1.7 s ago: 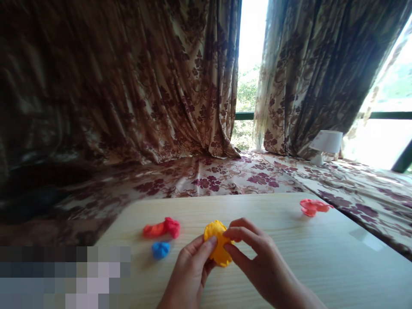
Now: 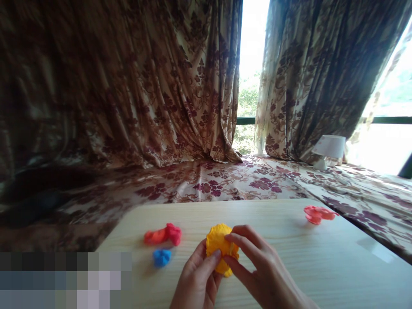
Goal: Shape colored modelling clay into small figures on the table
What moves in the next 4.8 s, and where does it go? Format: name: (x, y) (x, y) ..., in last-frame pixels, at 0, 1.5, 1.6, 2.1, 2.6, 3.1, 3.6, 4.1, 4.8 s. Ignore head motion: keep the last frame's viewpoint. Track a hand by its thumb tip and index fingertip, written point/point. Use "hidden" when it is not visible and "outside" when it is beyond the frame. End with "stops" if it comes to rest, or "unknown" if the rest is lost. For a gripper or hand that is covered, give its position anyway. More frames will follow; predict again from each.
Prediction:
yellow clay disc: (222, 246) (220, 248) (220, 247) (220, 249) (226, 247) (227, 245) (226, 245) (227, 243) (249, 232)
left hand: (222, 248)/(219, 233) (220, 246)/(218, 232) (221, 246)/(220, 234) (215, 244)/(223, 235) (216, 243)/(226, 236) (218, 242)/(224, 235) (217, 244)/(224, 234) (215, 241)/(226, 233) (202, 234)/(212, 230)
right hand: (230, 254)/(223, 240) (230, 252)/(221, 244) (230, 253)/(220, 251) (228, 254)/(217, 253) (233, 253)/(222, 245) (233, 249)/(225, 239) (233, 251)/(221, 240) (235, 248)/(231, 237) (257, 227)/(246, 231)

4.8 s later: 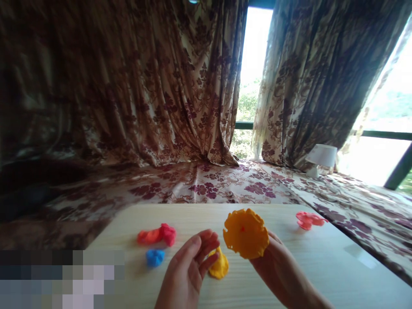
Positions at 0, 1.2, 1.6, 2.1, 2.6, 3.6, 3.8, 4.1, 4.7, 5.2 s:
yellow clay disc: (245, 233) (231, 239) (228, 244) (230, 245) (219, 250) (219, 248) (229, 243) (223, 242) (225, 242) (222, 244)
left hand: (199, 234)/(209, 231) (233, 241)/(229, 240) (227, 249)/(225, 243) (232, 245)/(226, 237) (214, 250)/(221, 240) (222, 247)/(222, 242) (228, 245)/(227, 233) (217, 228)/(225, 229) (221, 234)/(225, 231) (216, 230)/(221, 229)
right hand: (253, 229)/(243, 232) (231, 243)/(229, 242) (233, 246)/(227, 247) (235, 242)/(228, 240) (228, 255)/(216, 246) (232, 252)/(223, 252) (235, 243)/(228, 242) (241, 244)/(238, 220) (228, 259)/(217, 257) (229, 264)/(217, 262)

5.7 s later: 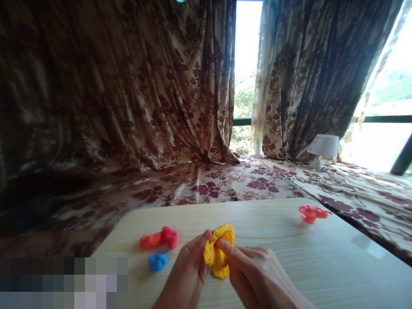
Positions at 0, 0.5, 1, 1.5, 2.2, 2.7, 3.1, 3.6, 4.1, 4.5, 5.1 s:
yellow clay disc: (220, 244) (217, 247) (220, 249) (225, 242) (220, 246) (223, 247) (227, 245) (212, 236) (225, 249) (225, 256) (218, 253)
left hand: (211, 229)/(223, 236) (214, 236)/(218, 235) (214, 235)/(222, 236) (217, 233)/(227, 230) (216, 235)/(226, 235) (217, 233)/(226, 231) (225, 240)/(223, 232) (214, 227)/(214, 225) (224, 240)/(226, 240) (224, 248)/(227, 244) (205, 236)/(207, 246)
right hand: (232, 267)/(214, 258) (230, 266)/(214, 256) (231, 267)/(218, 263) (232, 267)/(217, 260) (233, 266)/(216, 258) (231, 263)/(219, 263) (227, 258)/(233, 278) (242, 232)/(230, 227) (243, 234)/(232, 234) (243, 235)/(232, 235) (246, 232)/(235, 231)

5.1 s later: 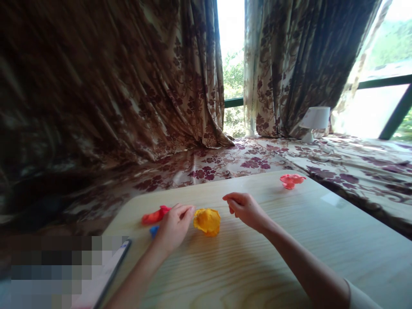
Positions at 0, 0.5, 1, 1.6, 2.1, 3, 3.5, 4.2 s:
yellow clay disc: (207, 221) (207, 221) (214, 218) (214, 206) (195, 202) (246, 192) (312, 193) (314, 197)
yellow clay cone base: (211, 233) (211, 233) (210, 230) (205, 211) (187, 210) (250, 204) (312, 204) (313, 206)
left hand: (193, 208)/(197, 216) (186, 226)/(193, 225) (199, 237)/(205, 229) (206, 214)/(205, 202) (188, 212)/(190, 205) (251, 198)/(246, 194) (314, 197)/(306, 193) (311, 202)/(306, 200)
right hand: (230, 201)/(222, 202) (209, 211)/(203, 206) (212, 213)/(208, 214) (212, 202)/(210, 200) (191, 197)/(190, 196) (322, 212)/(303, 209) (386, 219)/(355, 217) (323, 191)/(320, 192)

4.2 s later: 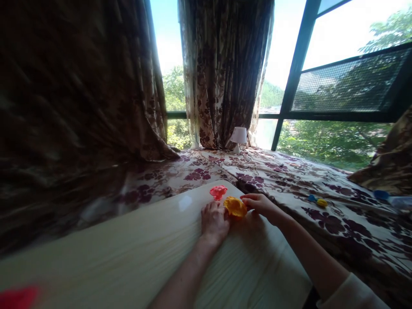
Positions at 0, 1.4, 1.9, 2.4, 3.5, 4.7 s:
orange-red clay piece: outside outside outside outside hidden (121, 280)
crimson clay lump: (18, 299) (18, 299) (18, 299) (18, 299) outside outside
right hand: (239, 199)/(238, 200) (167, 257)/(154, 258) (129, 263)/(123, 268) (130, 267)/(115, 276) outside (90, 277)/(104, 304)

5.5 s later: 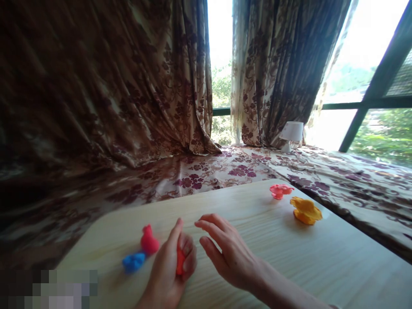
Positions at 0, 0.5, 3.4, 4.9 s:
orange-red clay piece: (180, 261) (200, 252) hidden (180, 241)
left hand: (183, 219)/(182, 246) (216, 245)/(213, 240) (282, 188)/(278, 184) (180, 229)/(181, 232)
right hand: (204, 241)/(193, 228) (278, 189)/(268, 185) (277, 183)/(273, 178) (187, 231)/(177, 223)

